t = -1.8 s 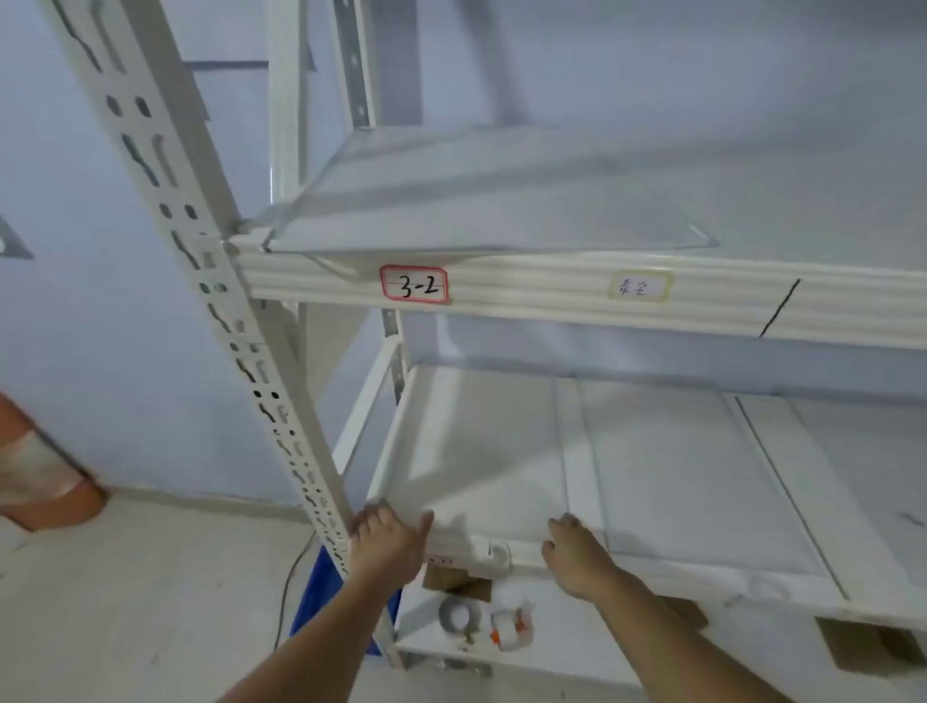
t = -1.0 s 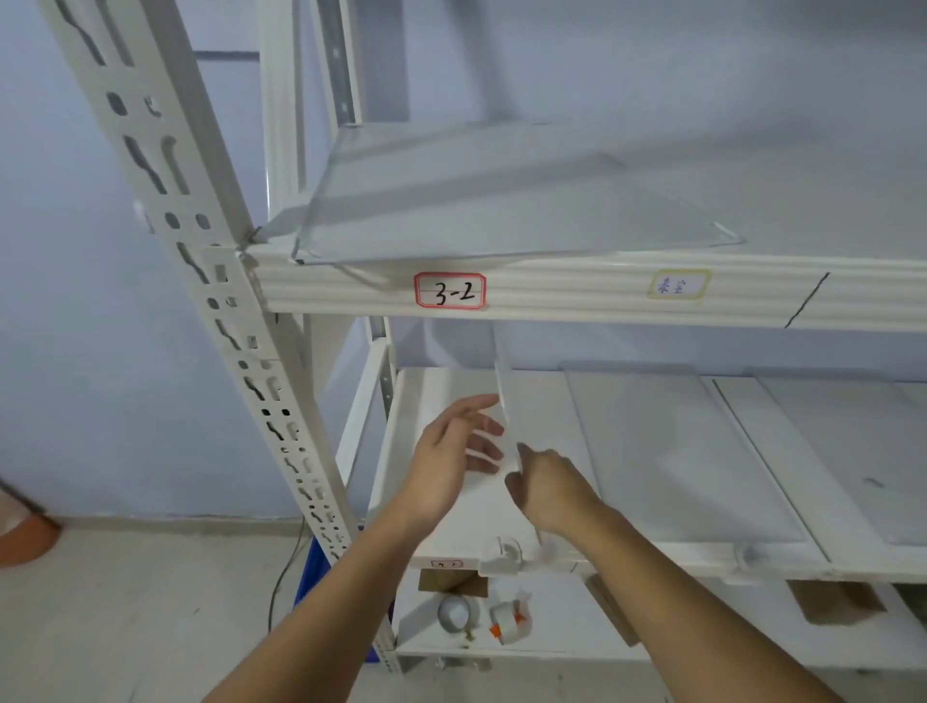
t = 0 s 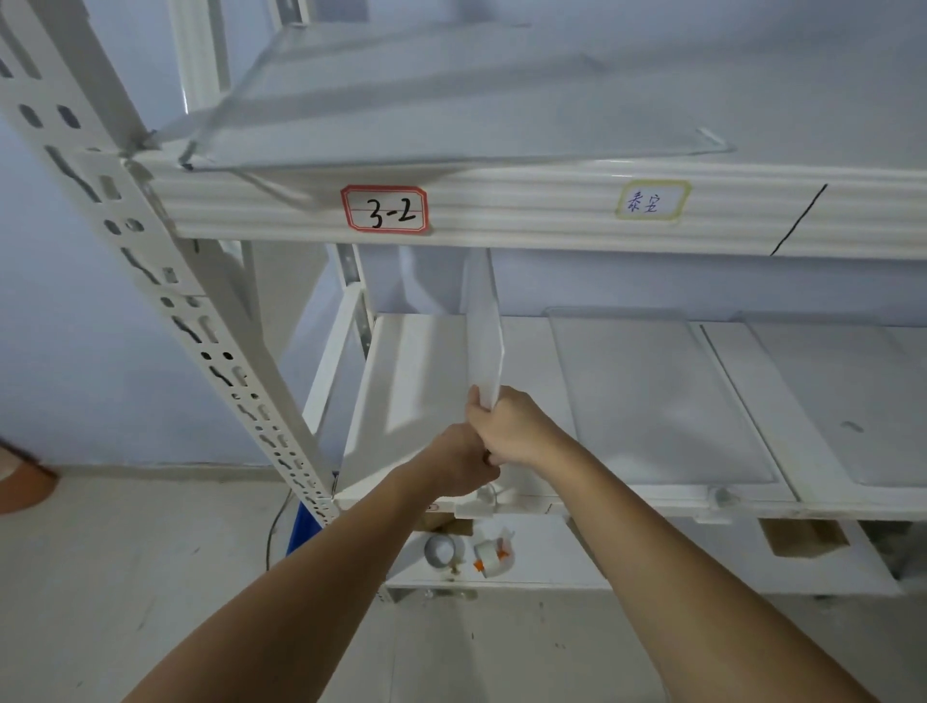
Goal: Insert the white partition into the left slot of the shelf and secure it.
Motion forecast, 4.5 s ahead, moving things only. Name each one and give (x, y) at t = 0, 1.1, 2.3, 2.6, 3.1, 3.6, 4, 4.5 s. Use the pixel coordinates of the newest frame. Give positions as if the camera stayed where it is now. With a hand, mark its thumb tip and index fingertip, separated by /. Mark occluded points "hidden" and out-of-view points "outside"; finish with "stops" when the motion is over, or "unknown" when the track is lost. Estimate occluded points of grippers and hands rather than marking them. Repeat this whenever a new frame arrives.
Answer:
translucent white partition panel: (484, 336) (482, 351) (484, 360) (482, 358) (489, 357) (499, 357) (525, 357) (562, 357)
white plastic partition clip: (481, 500) hidden (475, 503) (477, 503) (489, 504) (500, 505) (525, 505) (561, 507)
left hand: (485, 460)/(488, 460) (482, 466)/(487, 483) (465, 495)/(473, 509) (466, 494)/(474, 504) (477, 492)/(476, 499) (487, 493)/(501, 505) (510, 493)/(522, 506) (549, 496)/(549, 509)
right hand: (473, 399)/(476, 422) (476, 429)/(479, 429) (483, 491)/(465, 506) (489, 491)/(470, 503) (498, 491)/(481, 503) (509, 492)/(493, 503) (533, 494)/(515, 506) (571, 494)/(553, 508)

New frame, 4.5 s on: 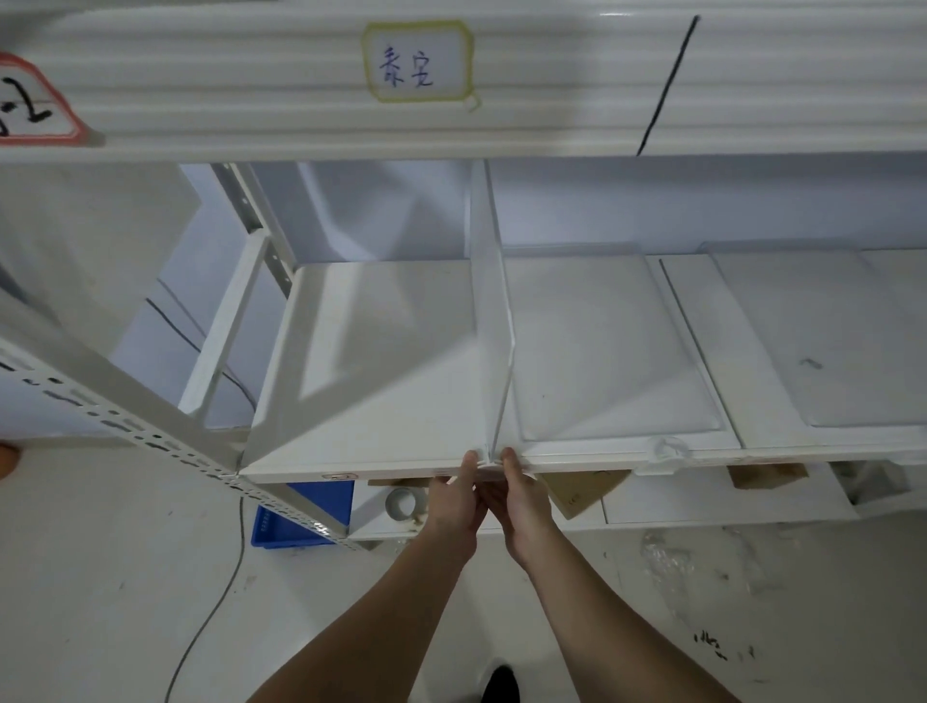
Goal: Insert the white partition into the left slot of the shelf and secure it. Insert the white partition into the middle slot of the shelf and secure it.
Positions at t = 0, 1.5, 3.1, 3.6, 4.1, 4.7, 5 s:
translucent white partition panel: (601, 344) (601, 344) (601, 343) (616, 318) (680, 289) (696, 294) (687, 294)
left hand: (477, 457)/(481, 469) (602, 409)/(563, 402) (572, 413)/(525, 412) (581, 366)/(578, 357) (721, 303)/(729, 296) (735, 432)/(693, 339) (735, 431)/(700, 341)
right hand: (501, 453)/(485, 467) (720, 409)/(730, 386) (722, 435)/(712, 424) (713, 435)/(716, 435) (698, 387)/(704, 334) (715, 387)/(702, 357) (716, 395)/(705, 346)

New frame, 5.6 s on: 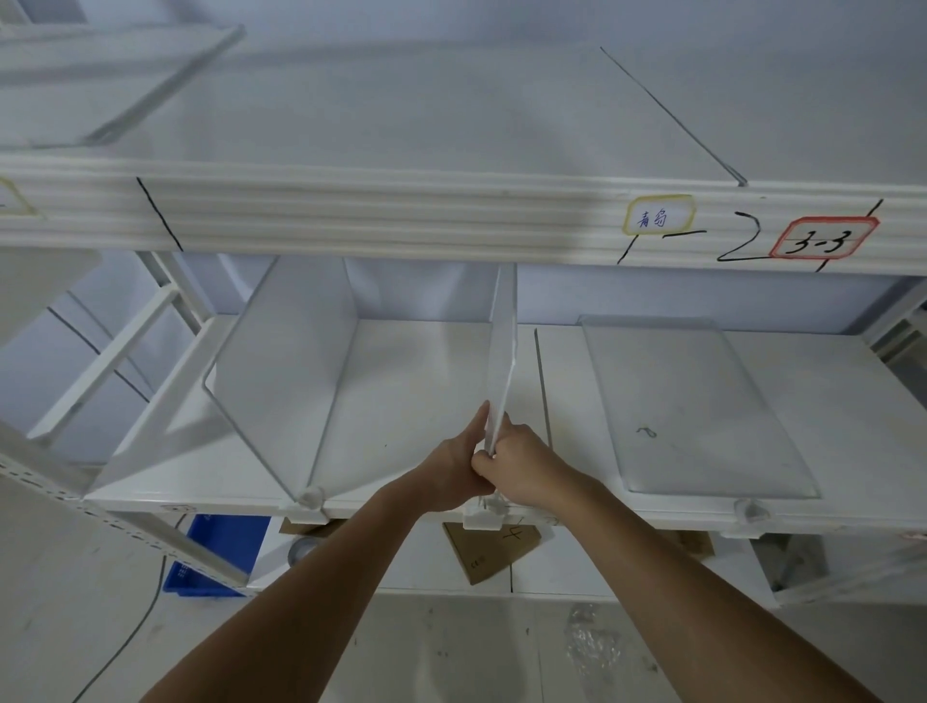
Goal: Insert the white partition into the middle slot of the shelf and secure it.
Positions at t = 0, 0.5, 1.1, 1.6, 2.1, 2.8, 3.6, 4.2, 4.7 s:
translucent white partition panel: (501, 358) (502, 361) (483, 368) (492, 377) (498, 375) (496, 370) (498, 374) (534, 371) (553, 370)
white plastic partition clip: (487, 512) (487, 512) (487, 512) hidden hidden (485, 513) (489, 514) (520, 516) (536, 515)
left hand: (505, 483)/(494, 403) (511, 487)/(497, 406) (500, 481)/(488, 414) (498, 501)/(499, 458) (490, 505)/(493, 490) (473, 503)/(486, 523) (476, 506)/(493, 517) (508, 507)/(523, 524) (525, 506)/(533, 514)
right hand: (476, 449)/(484, 412) (483, 450)/(489, 408) (474, 449)/(483, 400) (475, 446)/(485, 451) (474, 489)/(482, 455) (487, 496)/(472, 515) (497, 501)/(486, 513) (529, 503)/(513, 517) (547, 506)/(531, 518)

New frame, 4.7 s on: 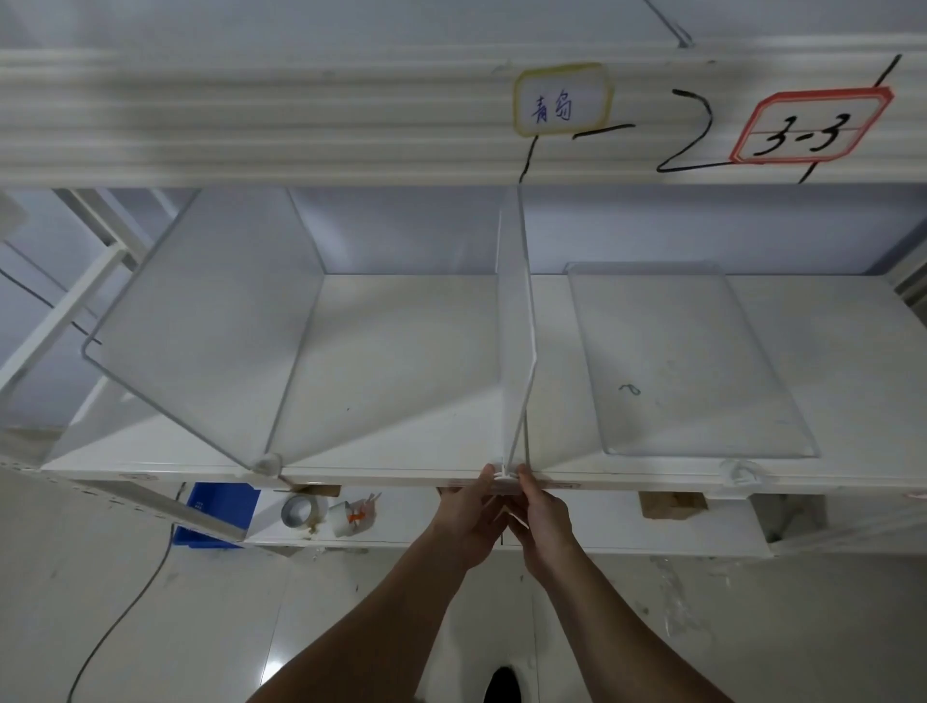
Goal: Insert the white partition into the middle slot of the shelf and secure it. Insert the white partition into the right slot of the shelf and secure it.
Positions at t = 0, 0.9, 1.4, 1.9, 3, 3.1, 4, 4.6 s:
translucent white partition panel: (516, 325) (543, 320) (543, 331) stops
translucent white partition panel: (676, 359) (676, 359) (676, 359) (676, 359) (676, 359) (676, 359) (677, 369) (776, 324)
white plastic partition clip: (505, 478) (528, 479) stops
left hand: (493, 470)/(504, 477) (527, 467)/(523, 479) (511, 501)/(513, 517) (467, 532)/(464, 513) (678, 580)/(626, 541) (676, 564)/(628, 520) (674, 423)/(620, 432) (806, 447)/(786, 366)
right hand: (516, 470)/(501, 482) (540, 471)/(526, 479) (600, 523)/(595, 533) (604, 574)/(633, 532) (797, 574)/(790, 518) (779, 548)/(775, 492) (747, 485)/(762, 436) (831, 395)/(861, 427)

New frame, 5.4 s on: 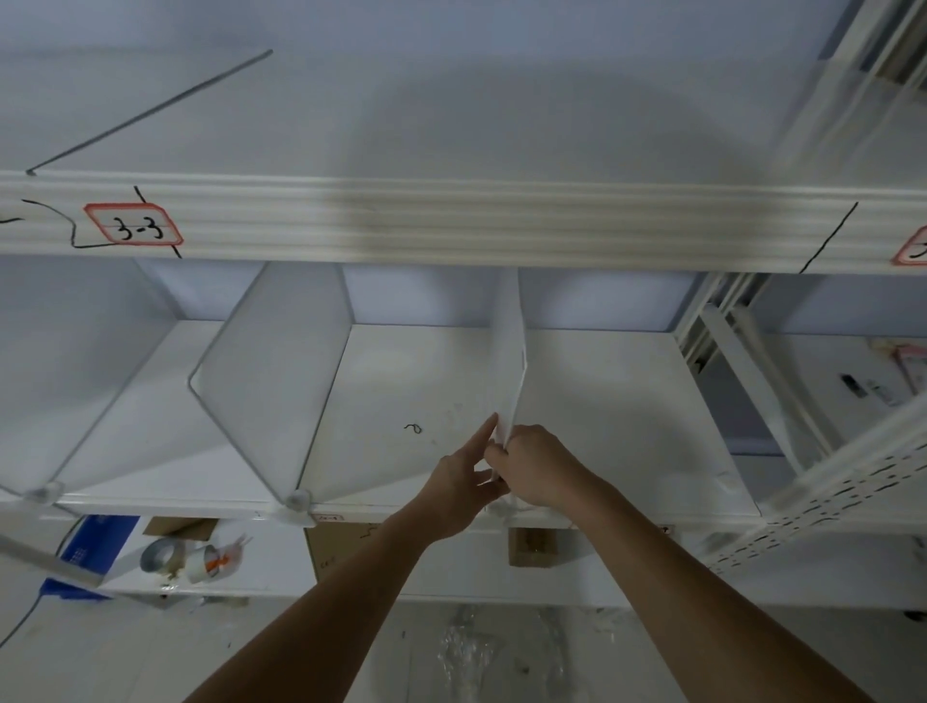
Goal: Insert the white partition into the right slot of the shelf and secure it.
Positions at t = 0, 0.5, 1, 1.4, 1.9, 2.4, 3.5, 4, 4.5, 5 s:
translucent white partition panel: (510, 370) (504, 369) (497, 372) (497, 374) (496, 378) (494, 372) (519, 371) (550, 373) (570, 373) (582, 375)
white plastic partition clip: (500, 512) (500, 512) (500, 512) (500, 512) (500, 512) (485, 518) (513, 518) (542, 520) (560, 521) (574, 522)
left hand: (512, 480)/(499, 413) (504, 490)/(487, 399) (485, 492)/(481, 446) (481, 496)/(481, 472) (466, 507)/(466, 546) (487, 497)/(484, 522) (518, 496)/(513, 520) (547, 498)/(541, 523) (561, 501)/(558, 526) (575, 501)/(568, 524)
right hand: (492, 438)/(498, 460) (489, 448)/(496, 472) (492, 465)/(497, 435) (479, 485)/(499, 460) (511, 510)/(502, 539) (483, 498)/(471, 514) (513, 499)/(499, 515) (542, 501)/(526, 516) (561, 503)/(545, 515) (575, 504)/(559, 519)

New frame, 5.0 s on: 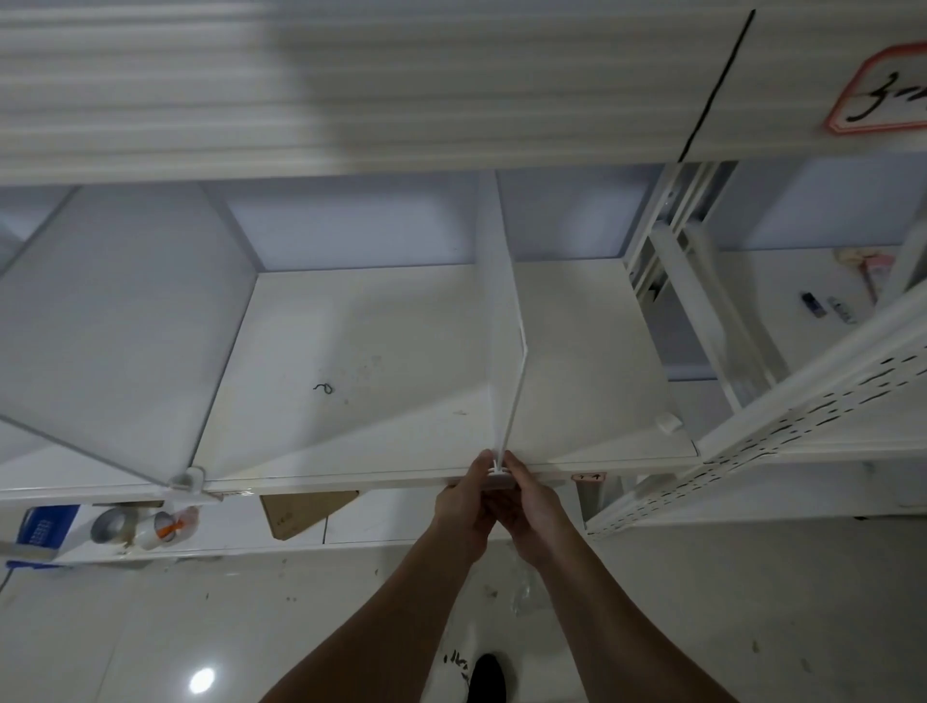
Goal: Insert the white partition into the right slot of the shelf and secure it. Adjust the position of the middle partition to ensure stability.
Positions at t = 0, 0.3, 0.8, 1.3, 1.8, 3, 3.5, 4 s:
translucent white partition panel: (113, 330) (113, 330) (113, 330) (113, 330) (113, 330) (115, 321) (127, 332) (137, 324)
translucent white partition panel: (501, 316) (502, 319) (500, 308) (504, 319) (494, 313) (470, 323) stops
left hand: (497, 455)/(497, 476) (497, 457)/(497, 478) (494, 453)/(500, 477) (455, 489)/(467, 496) (170, 536)/(158, 546) (129, 483)/(142, 476) (131, 479)/(144, 469) (116, 486)/(139, 452)
right hand: (497, 458)/(485, 473) (500, 458)/(487, 473) (506, 466)/(489, 483) (473, 472)/(506, 445) (504, 420)/(509, 434) (72, 437)/(109, 418) (99, 429)/(142, 407) (98, 441)/(152, 418)

